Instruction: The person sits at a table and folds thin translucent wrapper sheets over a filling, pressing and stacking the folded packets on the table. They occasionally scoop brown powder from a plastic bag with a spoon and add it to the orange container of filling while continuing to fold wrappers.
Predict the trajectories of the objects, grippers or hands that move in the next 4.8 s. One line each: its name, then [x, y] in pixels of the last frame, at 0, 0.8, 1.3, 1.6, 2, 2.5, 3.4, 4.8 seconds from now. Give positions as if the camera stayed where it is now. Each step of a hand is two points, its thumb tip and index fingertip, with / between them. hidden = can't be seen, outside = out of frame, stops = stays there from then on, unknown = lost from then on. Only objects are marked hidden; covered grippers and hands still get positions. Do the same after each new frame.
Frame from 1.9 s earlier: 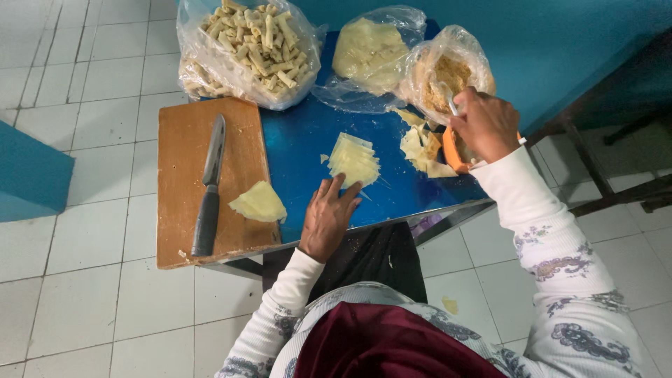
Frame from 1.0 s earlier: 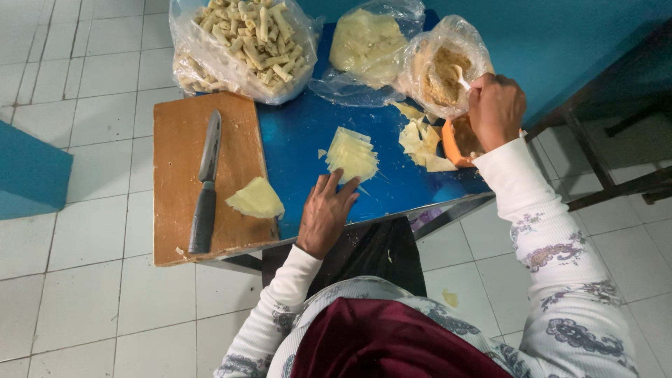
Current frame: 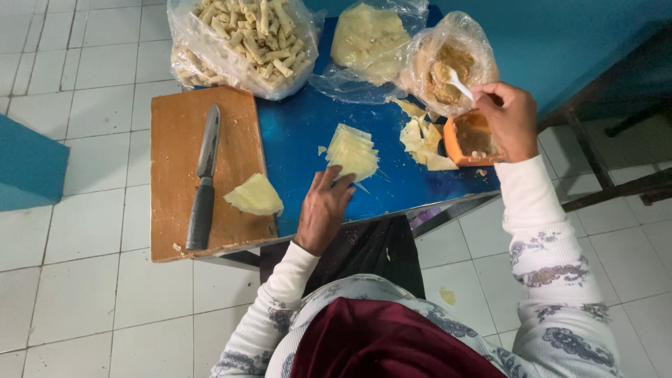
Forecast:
small spoon with white handle: [458, 84] [368, 167] [433, 109] [448, 86] [455, 96] stops
left hand: [351, 191]/[351, 175] [337, 178]/[327, 173] [335, 177]/[327, 170] [330, 175]/[329, 173] [336, 173]/[335, 172] [341, 168]/[337, 162] [343, 158]/[348, 157] [349, 166]/[349, 162]
right hand: [474, 92]/[471, 88] [393, 171]/[386, 163] [454, 124]/[452, 119] [455, 92]/[451, 95] [371, 168]/[372, 159] [372, 169]/[362, 159] [358, 162]/[356, 156] [356, 169]/[359, 158]

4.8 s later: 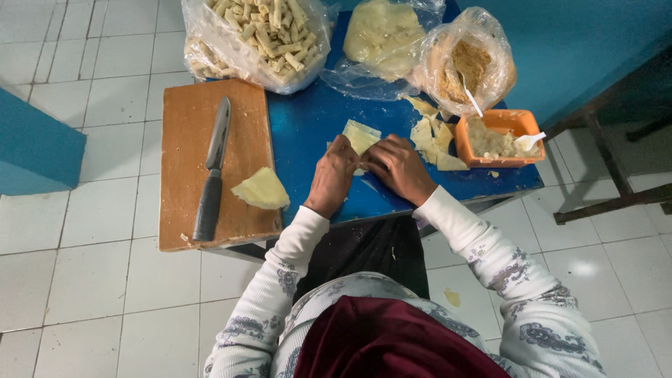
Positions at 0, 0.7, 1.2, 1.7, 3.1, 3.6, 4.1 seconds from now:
thin pale yellow wrapper sheet: [359, 158] [360, 158] [358, 153] [357, 141] hidden hidden hidden
left hand: [358, 162]/[358, 159] [355, 155]/[355, 154] [351, 172]/[351, 155] [363, 185]/[363, 160] [377, 193]/[377, 173] [369, 192]/[371, 172] [243, 43]/[222, 53]
right hand: [365, 166]/[368, 155] [363, 161]/[364, 154] [375, 161]/[357, 141] [355, 146]/[340, 118] unknown

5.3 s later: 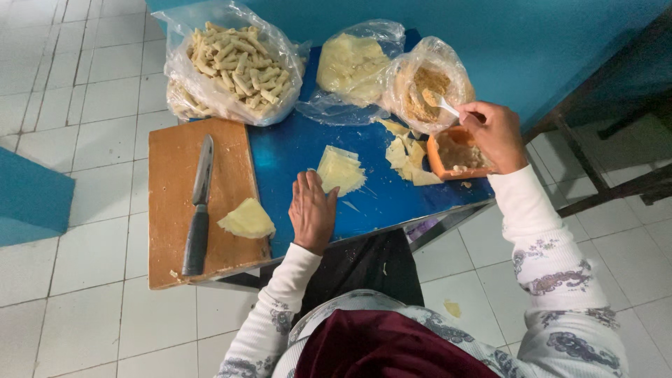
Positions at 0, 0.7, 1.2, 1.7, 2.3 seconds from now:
small spoon with white handle: [443, 104] [357, 177] [356, 175] [352, 172] [421, 102]
right hand: [457, 113]/[456, 105] [377, 178]/[370, 174] [381, 171]/[371, 169] [377, 167]/[371, 165] [423, 133]/[415, 128]

